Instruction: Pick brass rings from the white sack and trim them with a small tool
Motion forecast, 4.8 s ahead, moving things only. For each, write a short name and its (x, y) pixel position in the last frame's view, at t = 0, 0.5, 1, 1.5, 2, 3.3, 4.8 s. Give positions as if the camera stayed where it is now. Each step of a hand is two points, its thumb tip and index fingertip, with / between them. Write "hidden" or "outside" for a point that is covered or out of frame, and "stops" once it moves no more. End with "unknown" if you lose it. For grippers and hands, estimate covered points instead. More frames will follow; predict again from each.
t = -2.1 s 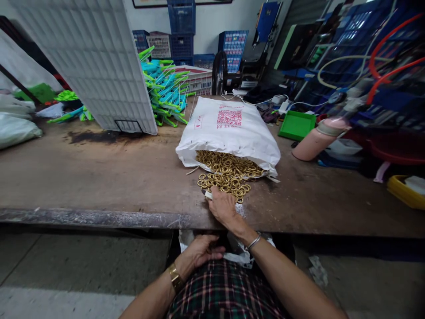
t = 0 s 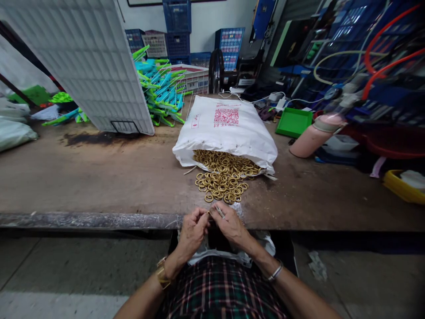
small white-handled trimming knife: (220, 212) (220, 208) (218, 206) (218, 205) (211, 213) (214, 202) (217, 203)
brass ring: (210, 214) (210, 212) (208, 211) (207, 210) (204, 212) (194, 218) hidden
left hand: (210, 212)/(210, 219) (210, 210)/(211, 218) (208, 210)/(209, 218) (208, 210)/(209, 217) (206, 209)/(205, 216) (198, 205)/(198, 210) (206, 207)/(204, 212)
right hand: (211, 209)/(212, 215) (211, 206)/(213, 216) (209, 205)/(211, 215) (210, 204)/(210, 212) (214, 217)/(209, 214) (215, 204)/(213, 204) (206, 204)/(209, 211)

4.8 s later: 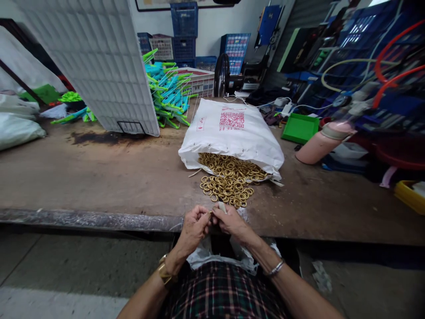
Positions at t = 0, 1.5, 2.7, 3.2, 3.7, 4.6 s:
small white-handled trimming knife: (222, 207) (223, 205) (221, 203) (220, 205) (219, 204) (212, 216)
left hand: (212, 211)/(210, 217) (208, 212)/(210, 217) (207, 208)/(206, 214) (201, 205)/(203, 211) (205, 205)/(206, 212) (207, 210)/(206, 217)
right hand: (212, 208)/(214, 215) (211, 206)/(214, 213) (211, 203)/(214, 212) (208, 207)/(208, 213) (208, 205)/(211, 216) (215, 220)/(211, 220)

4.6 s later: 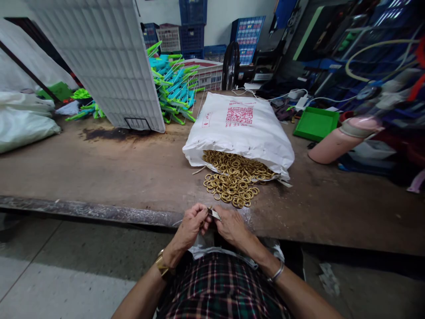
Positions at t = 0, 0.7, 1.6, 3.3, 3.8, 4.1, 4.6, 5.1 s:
small white-handled trimming knife: (214, 214) (215, 213) (210, 190) (249, 203) (255, 208) (256, 212) (244, 219) (249, 222)
brass ring: (209, 212) (210, 211) (191, 213) hidden hidden hidden hidden hidden
brass ring: hidden hidden hidden hidden (240, 214) (241, 216) (234, 228) (236, 227)
left hand: (208, 208)/(208, 215) (209, 209)/(208, 215) (190, 207)/(192, 212) (222, 195)/(226, 196) (236, 217)/(244, 210) (239, 217)/(245, 220) (240, 229)/(237, 236) (236, 230)/(238, 235)
right hand: (217, 218)/(213, 217) (219, 218)/(213, 215) (215, 195)/(211, 189) (242, 194)/(238, 199) (242, 207)/(241, 210) (245, 211)/(243, 218) (235, 218)/(237, 230) (240, 221)/(238, 230)

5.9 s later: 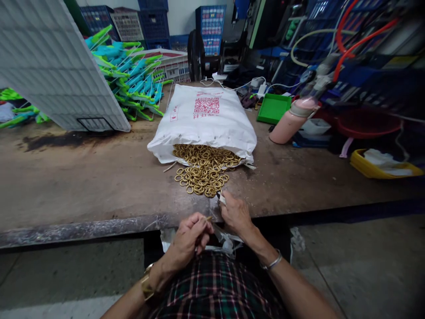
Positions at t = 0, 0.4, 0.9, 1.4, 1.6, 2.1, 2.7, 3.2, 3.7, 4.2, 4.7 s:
small white-handled trimming knife: (221, 199) (214, 194) (221, 190) (224, 182) (225, 181) (220, 182) (214, 185) (210, 190) (202, 200) (208, 192) (203, 194)
brass ring: (208, 219) (194, 229) (188, 223) (190, 224) (191, 224) hidden hidden hidden hidden hidden hidden
brass ring: hidden hidden hidden hidden hidden (206, 191) (203, 195) (201, 198) (196, 200) (196, 201) (181, 217)
left hand: (206, 219)/(210, 231) (199, 211)/(204, 214) (194, 202)/(195, 208) (199, 208)/(198, 211) (200, 207)/(198, 211) (200, 189)/(201, 186) (199, 196)/(205, 193) (201, 197)/(200, 201) (195, 197)/(196, 202) (196, 202)/(196, 209) (188, 197)/(188, 204)
right hand: (224, 203)/(220, 199) (217, 196)/(213, 193) (221, 190)/(218, 190) (222, 183)/(222, 184) (225, 183)/(224, 185) (210, 184)/(209, 183) (203, 189)/(204, 189) (201, 191)/(204, 198) (206, 204)/(201, 205) (207, 194)/(204, 196) (191, 198)/(193, 204)

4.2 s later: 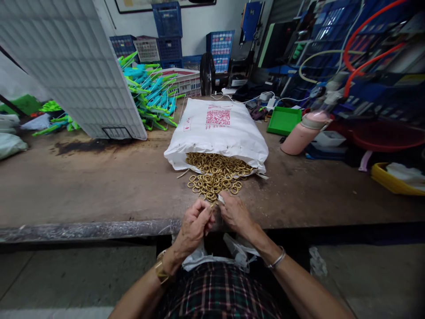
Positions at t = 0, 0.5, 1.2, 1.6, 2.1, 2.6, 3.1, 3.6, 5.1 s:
small white-handled trimming knife: (220, 199) (217, 201) (215, 207) (213, 207) (213, 206) (209, 217) (226, 202) (230, 201) hidden
brass ring: (212, 206) (197, 222) (195, 225) (195, 230) (195, 231) (195, 231) (195, 238) (199, 230) hidden
brass ring: hidden (205, 207) (202, 214) (200, 216) (202, 216) (201, 215) (203, 219) (201, 222) hidden
left hand: (212, 207)/(211, 214) (203, 203)/(203, 209) (201, 208)/(201, 212) (202, 212)/(202, 212) (204, 217)/(202, 216) (202, 216)/(200, 217) (204, 220)/(202, 219) (202, 213)/(206, 214) unknown
right hand: (220, 201)/(217, 203) (206, 204)/(207, 211) (205, 207)/(203, 209) (201, 209)/(200, 210) (204, 206)/(202, 213) (215, 221)/(209, 221) (230, 205)/(224, 201) (229, 201)/(225, 196) unknown

